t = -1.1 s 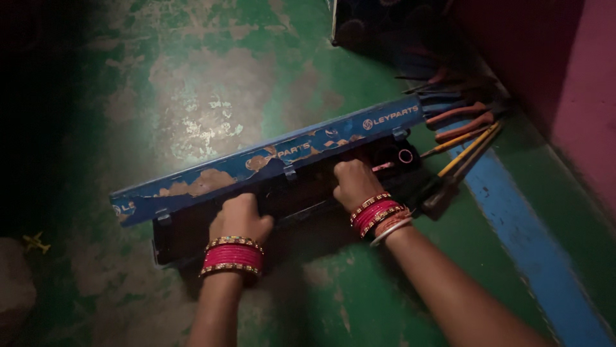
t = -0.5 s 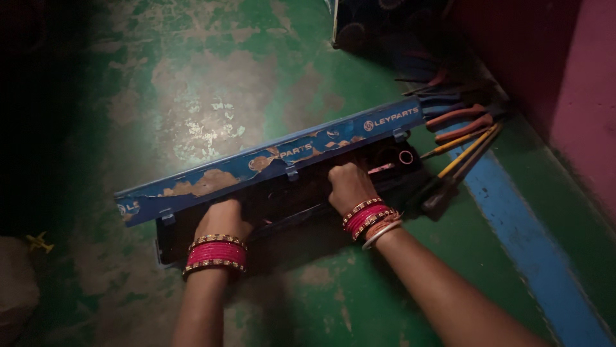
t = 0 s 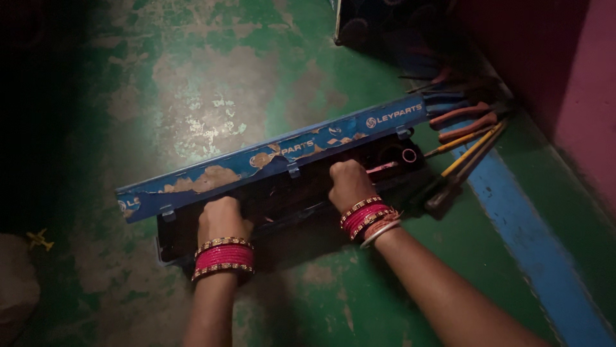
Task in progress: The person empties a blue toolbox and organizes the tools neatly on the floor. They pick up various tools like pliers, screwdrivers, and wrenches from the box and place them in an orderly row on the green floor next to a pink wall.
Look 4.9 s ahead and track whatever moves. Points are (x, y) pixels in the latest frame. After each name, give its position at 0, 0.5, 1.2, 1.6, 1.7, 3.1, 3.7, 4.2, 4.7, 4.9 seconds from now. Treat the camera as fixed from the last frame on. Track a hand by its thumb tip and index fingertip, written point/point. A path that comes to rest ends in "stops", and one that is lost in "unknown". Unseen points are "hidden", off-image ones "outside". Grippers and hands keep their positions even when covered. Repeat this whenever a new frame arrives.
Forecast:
left hand: (244, 224)/(239, 214) (244, 221)/(236, 220) (255, 223)/(243, 221) (255, 211)/(251, 213) (255, 210)/(256, 211) (383, 196)/(383, 172) (464, 141)/(463, 131) (469, 137)/(463, 124) (458, 136)/(460, 122) (455, 139)/(457, 127)
right hand: (342, 181)/(337, 181) (332, 186)/(327, 186) (322, 183)/(317, 187) (322, 183)/(317, 185) (322, 182)/(317, 185) (393, 165)/(380, 155) (485, 136)/(485, 117) (481, 135)/(488, 113) (470, 133)/(464, 114) (470, 132)/(466, 109)

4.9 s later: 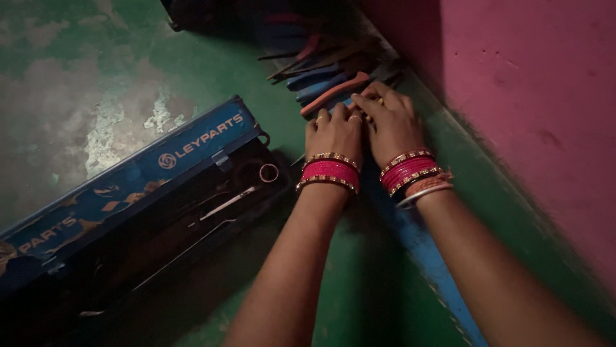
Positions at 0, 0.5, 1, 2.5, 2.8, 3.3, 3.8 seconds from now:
long dark-handled screwdriver: hidden hidden hidden (366, 162) (381, 161) (348, 168) (253, 225)
left hand: (352, 134)/(353, 117) (354, 123)/(339, 104) (348, 130)/(345, 105) (363, 161)/(362, 154) (377, 173)/(372, 164) (329, 204)/(313, 191) (205, 283)/(202, 252)
right hand: (366, 123)/(353, 97) (368, 124)/(353, 97) (373, 124)/(373, 96) (395, 117)/(429, 89) (427, 97)/(435, 94) (402, 103)/(410, 93) (321, 156)/(324, 154)

